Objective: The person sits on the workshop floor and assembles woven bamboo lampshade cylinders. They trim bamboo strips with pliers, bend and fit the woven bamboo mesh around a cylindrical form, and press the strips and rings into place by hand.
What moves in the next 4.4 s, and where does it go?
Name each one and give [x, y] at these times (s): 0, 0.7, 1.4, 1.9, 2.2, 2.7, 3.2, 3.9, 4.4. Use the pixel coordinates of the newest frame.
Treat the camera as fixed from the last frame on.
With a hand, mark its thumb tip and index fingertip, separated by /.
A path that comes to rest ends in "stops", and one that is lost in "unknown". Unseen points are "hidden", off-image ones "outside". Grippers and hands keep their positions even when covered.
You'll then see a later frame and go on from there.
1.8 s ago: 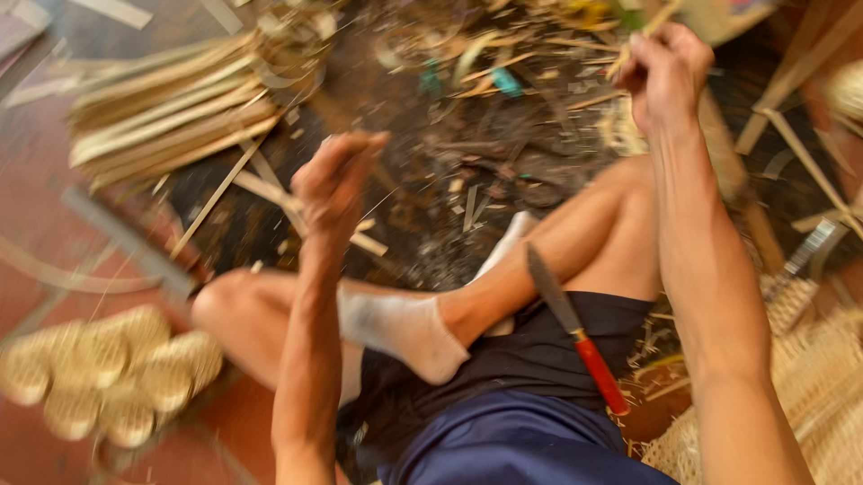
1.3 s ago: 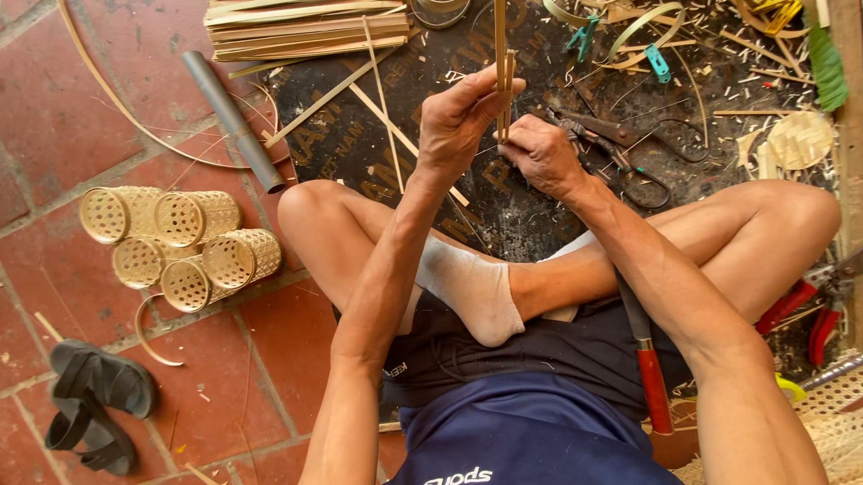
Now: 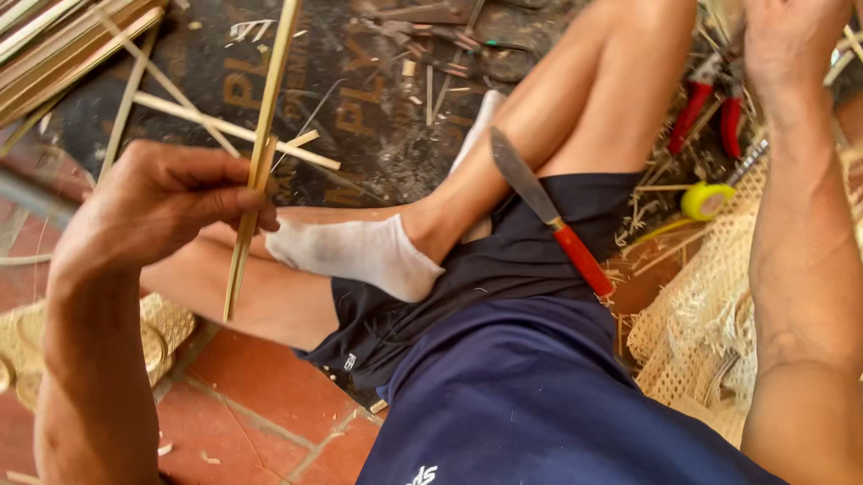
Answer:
red-handled pruning shears: [712, 97] [757, 157] [495, 275] [515, 244] [489, 234] [481, 243] stops
short single bamboo strip: [248, 229] [353, 257] [403, 342] [397, 332] [438, 281] [598, 161] [619, 129] [413, 32] [400, 35]
pair of thin bamboo strips: [266, 135] [426, 170] [448, 263] [395, 328] [428, 280] [238, 120] [220, 104] stops
pair of bamboo strips: hidden hidden hidden [515, 98] [515, 98] [515, 98] [560, 71] [346, 37] [353, 35]
left hand: [259, 199]/[268, 200] [392, 223]/[406, 218] [436, 299]/[450, 299] [431, 288]/[445, 287] [450, 245]/[456, 236] [373, 74]/[356, 66] [566, 83]/[552, 82] [396, 67]/[387, 42] [396, 70]/[358, 21]
right hand: outside/[755, 5] [730, 146]/[734, 109] [521, 313]/[488, 254] [523, 279]/[513, 243] [450, 294]/[451, 261] [611, 129]/[604, 141] [646, 98]/[644, 113] [396, 54]/[386, 49] [387, 73]/[385, 62]

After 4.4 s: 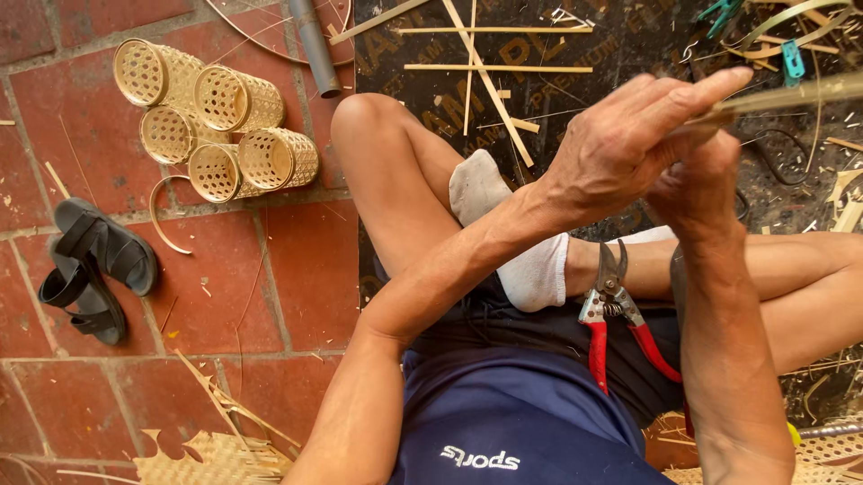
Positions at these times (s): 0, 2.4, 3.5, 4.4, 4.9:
red-handled pruning shears: [614, 307] [614, 307] [736, 374] [668, 339] [668, 339]
short single bamboo strip: [701, 119] hidden [728, 308] [643, 280] outside
pair of bamboo strips: [755, 102] hidden [837, 344] [682, 271] [530, 124]
left hand: [682, 141]/[705, 87] [767, 55]/[730, 101] [734, 312]/[747, 311] [699, 240]/[698, 239] [505, 32]/[500, 28]
right hand: [643, 133]/[652, 124] [561, 216]/[591, 180] [670, 369]/[712, 349] [622, 274]/[598, 268] outside

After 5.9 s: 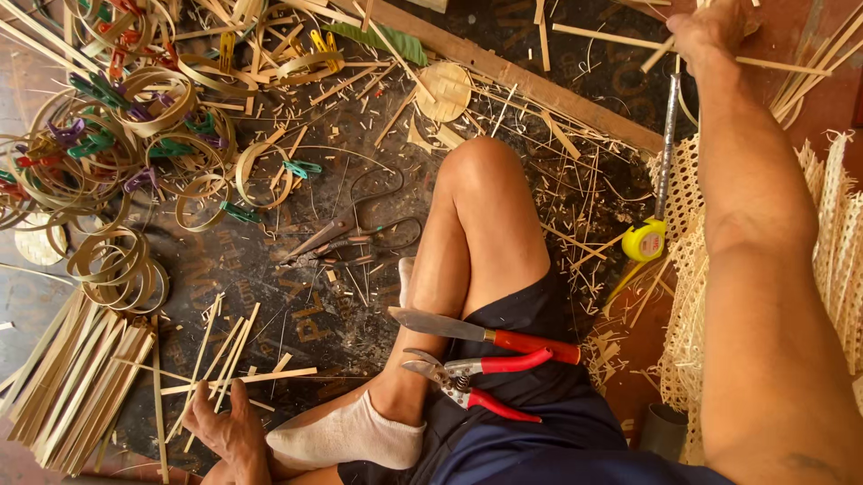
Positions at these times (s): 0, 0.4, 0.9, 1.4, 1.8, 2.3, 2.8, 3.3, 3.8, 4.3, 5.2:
short single bamboo strip: hidden hidden hidden hidden hidden hidden outside [298, 285] [262, 327] [279, 304] [286, 375]
bunch of long bamboo strips: hidden hidden hidden hidden hidden outside outside [232, 299] [201, 394] [265, 297] [260, 378]
left hand: [238, 383]/[202, 386] [239, 390]/[204, 392] [230, 388]/[201, 390] [221, 370]/[195, 372] [220, 377]/[196, 381] [227, 380]/[205, 383] [253, 344]/[241, 330] [152, 306]/[155, 276] [110, 437]/[140, 398] [280, 347]/[269, 339] unknown
right hand: [672, 14]/outside outside unknown

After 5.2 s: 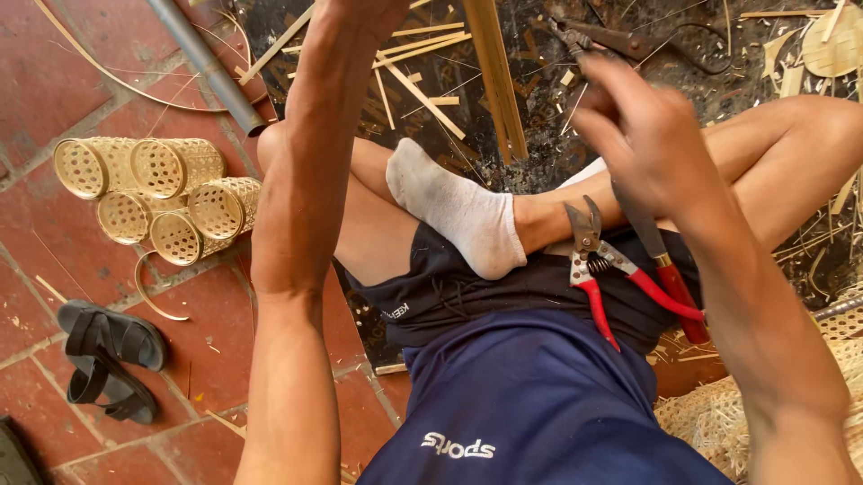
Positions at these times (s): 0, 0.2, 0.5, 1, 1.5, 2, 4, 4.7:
red-handled pruning shears: [600, 265] [591, 265] [615, 277] [794, 305] [773, 320] [606, 287] [607, 274] [607, 274]
short single bamboo strip: [504, 100] [499, 114] [519, 141] [650, 212] [659, 228] [699, 200] hidden hidden
bunch of long bamboo strips: [512, 68] [506, 82] [583, 98] [821, 224] [674, 229] [727, 182] [389, 49] [389, 49]
right hand: [581, 115]/[588, 70] [561, 297]/[596, 238] [610, 314]/[630, 255] [731, 312]/[807, 252] [727, 318]/[741, 310] [573, 303]/[607, 270] outside outside

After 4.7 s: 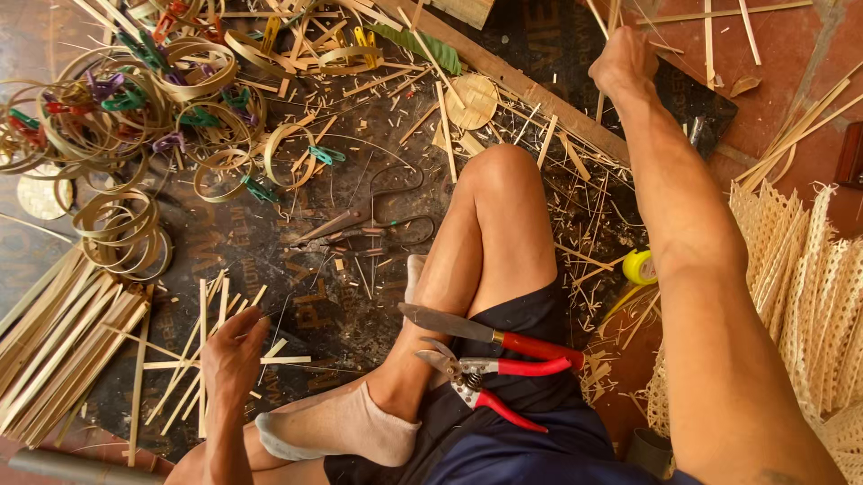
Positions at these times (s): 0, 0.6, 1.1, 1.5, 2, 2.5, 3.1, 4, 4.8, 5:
red-handled pruning shears: [475, 377] [475, 377] [475, 377] [475, 377] [475, 377] [475, 377] [475, 377] [576, 348] [578, 327] [594, 323]
short single bamboo strip: hidden [445, 139] [277, 223] [246, 273] [302, 298] hidden hidden [430, 313] [520, 297] [531, 286]
bunch of flat bamboo strips: [610, 30] [374, 192] [205, 328] [222, 295] [290, 308] [267, 300] [243, 244] [412, 339] [449, 335] [452, 324]
left hand: [264, 321]/[253, 311] [331, 235]/[303, 185] [146, 336]/[161, 292] [238, 309]/[240, 275] [310, 301]/[280, 288] [266, 304]/[250, 294] [258, 275]/[234, 249] [429, 333]/[437, 295] [523, 310]/[531, 274] [523, 308]/[535, 272]
right hand: [598, 61]/[608, 55] [465, 243]/[453, 228] [347, 293]/[339, 296] [306, 300]/[292, 294] [309, 299]/[303, 292] [296, 292]/[298, 288] [327, 345]/[339, 358] [564, 389]/[549, 329] [560, 354]/[565, 283] [563, 335]/[567, 295]

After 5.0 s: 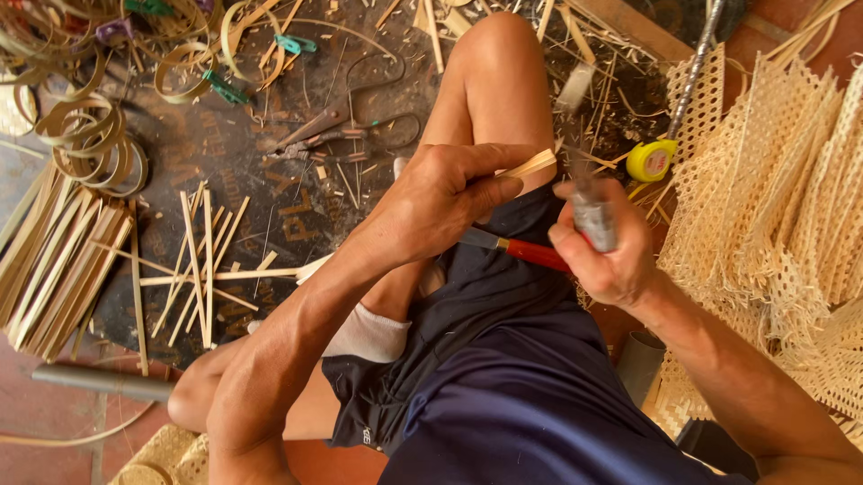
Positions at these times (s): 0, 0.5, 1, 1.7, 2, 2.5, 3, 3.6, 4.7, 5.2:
red-handled pruning shears: [591, 216] [520, 160] [500, 164] [500, 164] [500, 164] [500, 164] [563, 145] [586, 31] hidden hidden
short single bamboo strip: [519, 170] [439, 178] [459, 146] outside hidden hidden hidden hidden hidden hidden
bunch of flat bamboo strips: [431, 209] [434, 184] [238, 180] [194, 259] [194, 259] [194, 259] [212, 234] [182, 210] [169, 218] [169, 218]
left hand: [509, 192]/[524, 155] [441, 190]/[433, 199] [284, 164]/[285, 156] [240, 266]/[221, 248] [249, 292]/[227, 274] [259, 299]/[220, 258] [215, 226]/[214, 217] [190, 211]/[187, 203] [257, 224]/[238, 215] [260, 218]/[244, 217]
right hand: [557, 230]/[562, 188] [458, 208]/[469, 160] [565, 81]/[553, 95] outside unknown

